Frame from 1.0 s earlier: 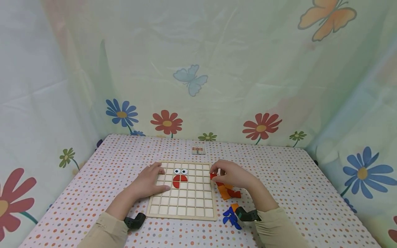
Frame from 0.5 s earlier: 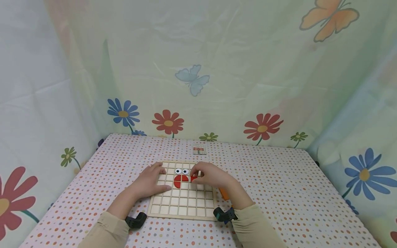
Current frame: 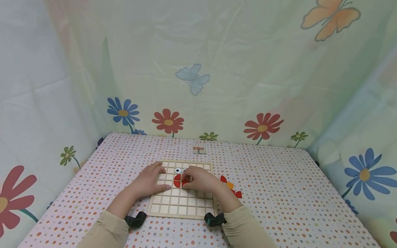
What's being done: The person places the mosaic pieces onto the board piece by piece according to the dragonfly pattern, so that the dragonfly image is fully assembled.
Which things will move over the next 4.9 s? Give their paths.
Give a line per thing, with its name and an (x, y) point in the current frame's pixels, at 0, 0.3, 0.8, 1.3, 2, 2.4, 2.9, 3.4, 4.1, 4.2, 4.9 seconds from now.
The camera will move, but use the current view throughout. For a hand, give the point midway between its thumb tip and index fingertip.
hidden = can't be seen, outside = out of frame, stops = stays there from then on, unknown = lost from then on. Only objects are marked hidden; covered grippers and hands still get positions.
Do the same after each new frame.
right hand: (191, 184) (191, 184) (191, 184) (195, 178) (236, 174) (242, 179) (239, 183) (239, 184) (240, 184) (240, 184) (235, 179)

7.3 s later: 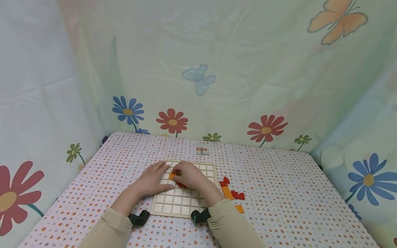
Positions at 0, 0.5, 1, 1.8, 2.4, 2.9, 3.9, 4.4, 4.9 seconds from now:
red quarter-circle tile: (222, 184) (222, 184) (222, 184) (222, 184) (220, 181) (220, 181) (212, 172) (187, 171) (171, 174)
right hand: (181, 176) (181, 176) (203, 168) (238, 186) (232, 181) (230, 181) (222, 173) (198, 171) (182, 174)

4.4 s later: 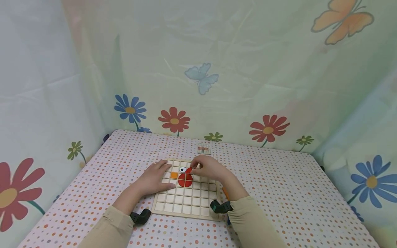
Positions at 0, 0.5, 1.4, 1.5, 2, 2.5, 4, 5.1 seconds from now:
red quarter-circle tile: (189, 170) (173, 173) (167, 175) stops
right hand: (200, 171) (183, 173) (177, 175) (177, 175) (196, 170) (232, 175) (236, 187) (236, 186)

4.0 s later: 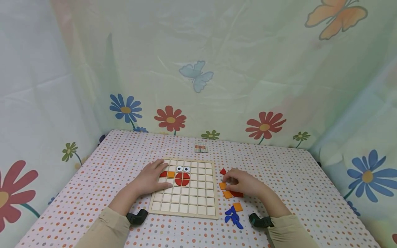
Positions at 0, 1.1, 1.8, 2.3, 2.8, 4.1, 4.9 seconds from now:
orange square tile: (223, 185) (223, 183) (206, 176) (185, 177) (172, 180) stops
right hand: (233, 185) (233, 184) (215, 177) (194, 177) (181, 180) (200, 172) (232, 171)

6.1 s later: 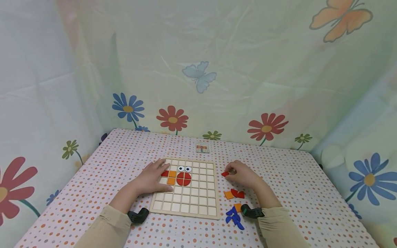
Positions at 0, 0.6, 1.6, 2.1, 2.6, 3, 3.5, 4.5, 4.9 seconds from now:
red quarter-circle tile: (225, 174) (214, 168) (167, 177) (164, 180) stops
right hand: (234, 174) (222, 170) (177, 177) (173, 181) (174, 180) (197, 171) (235, 177) (239, 193) (238, 194)

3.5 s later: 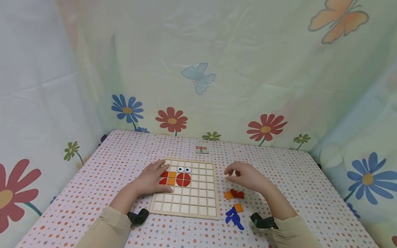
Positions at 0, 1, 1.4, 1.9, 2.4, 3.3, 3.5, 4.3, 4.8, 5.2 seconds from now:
orange square tile: (228, 196) (228, 195) (229, 194) (228, 192) (216, 179) (196, 176) stops
right hand: (234, 177) (238, 193) (238, 194) (238, 191) (226, 179) (206, 176) (205, 176) (226, 175) (244, 185) (241, 192)

